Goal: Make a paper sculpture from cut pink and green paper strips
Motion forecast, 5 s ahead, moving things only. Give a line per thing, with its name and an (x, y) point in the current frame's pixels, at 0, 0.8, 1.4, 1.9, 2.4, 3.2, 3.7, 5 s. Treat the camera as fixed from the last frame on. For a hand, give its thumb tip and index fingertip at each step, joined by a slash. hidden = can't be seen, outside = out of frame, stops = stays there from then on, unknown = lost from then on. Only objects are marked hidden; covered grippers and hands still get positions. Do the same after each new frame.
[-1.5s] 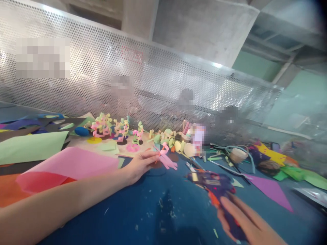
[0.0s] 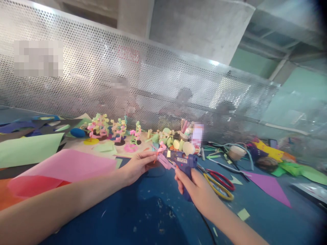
pink paper strip sculpture: (162, 154) (162, 154) (163, 154) (163, 154) (163, 154) (165, 153) (167, 155) (162, 162)
blue hot glue gun: (184, 165) (183, 164) (185, 166) (216, 185) (254, 209) stops
left hand: (158, 157)/(160, 155) (158, 158)/(160, 155) (158, 157)/(160, 156) (157, 157)/(158, 156) (159, 158)/(159, 153) (160, 161)/(160, 160) (162, 165)/(163, 166) (163, 169)/(164, 167)

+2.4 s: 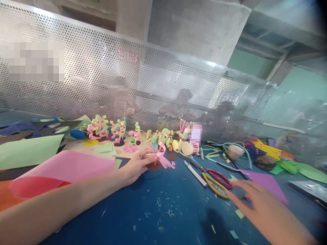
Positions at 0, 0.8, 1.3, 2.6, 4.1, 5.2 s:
pink paper strip sculpture: (161, 154) (163, 153) (165, 155) (161, 161) (165, 157) (164, 162)
left hand: (157, 157)/(158, 153) (159, 160)/(159, 159) (161, 164)/(161, 165) (162, 169)/(163, 167) (162, 172)/(162, 153) (163, 175)/(162, 151)

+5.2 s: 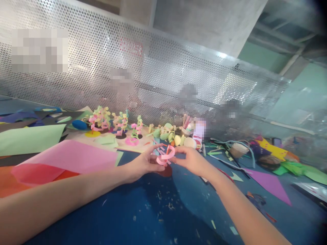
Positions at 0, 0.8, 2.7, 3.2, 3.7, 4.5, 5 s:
pink paper strip sculpture: (166, 156) (164, 153) (163, 148) (163, 148) (165, 151) stops
blue hot glue gun: (257, 203) (257, 203) (257, 203) (246, 196) (241, 192) (191, 169) (190, 168)
left hand: (165, 169)/(164, 145) (164, 166)/(164, 145) (165, 159)/(164, 146) (164, 160)/(163, 147) (166, 162)/(166, 149) stops
right hand: (170, 159)/(167, 156) (167, 163)/(166, 163) unknown

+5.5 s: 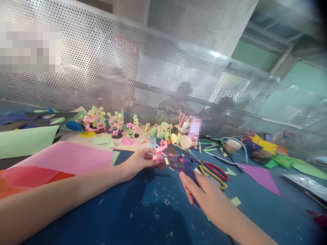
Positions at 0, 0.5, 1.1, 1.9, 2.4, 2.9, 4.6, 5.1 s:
blue hot glue gun: (184, 165) (183, 164) (186, 166) (203, 174) (185, 167) (184, 167) hidden hidden
right hand: (181, 173)/(188, 193) (180, 172)/(187, 191) (184, 173)/(189, 194) (192, 181)/(192, 200) (180, 174)/(185, 194) (181, 174)/(186, 194) unknown

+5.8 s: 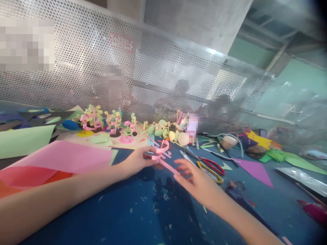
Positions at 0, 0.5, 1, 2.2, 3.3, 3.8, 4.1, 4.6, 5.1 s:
pink paper strip sculpture: (161, 151) (158, 148) (154, 145) (154, 145) (153, 137) (151, 137) (151, 135) (151, 136) (155, 138)
red and yellow handled scissors: (206, 165) (206, 165) (204, 167) (200, 166) (177, 174) (177, 176) (178, 178) (182, 181) (185, 181)
left hand: (160, 160)/(159, 155) (158, 156)/(157, 156) (156, 153)/(157, 154) (156, 154)/(157, 153) (160, 148)/(164, 147) (158, 146)/(158, 146) (158, 144)/(160, 145) (158, 145)/(160, 144) (163, 147)/(166, 148)
right hand: (176, 174)/(175, 163) (187, 153)/(187, 153) (198, 166)/(201, 166) (195, 157)/(190, 167) (172, 165)/(180, 184) unknown

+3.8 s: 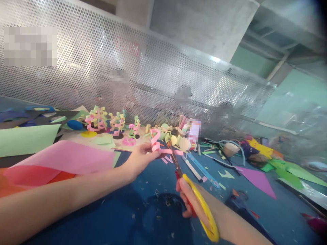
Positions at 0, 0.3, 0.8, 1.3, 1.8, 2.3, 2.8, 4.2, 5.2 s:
pink paper strip sculpture: (156, 142) (156, 140) (156, 140) (160, 143) (163, 146) (164, 143) (165, 144) (166, 158) (157, 151)
red and yellow handled scissors: (188, 185) (187, 186) (189, 188) (191, 188) (192, 189) (193, 191) (194, 191) (205, 175) (205, 175)
left hand: (163, 151)/(162, 151) (164, 149)/(164, 150) (163, 150)/(164, 149) (168, 152)/(171, 154) (170, 154)/(175, 155) (171, 156)/(176, 156) (171, 155)/(175, 156) (159, 169)/(163, 156) (162, 163)/(162, 154)

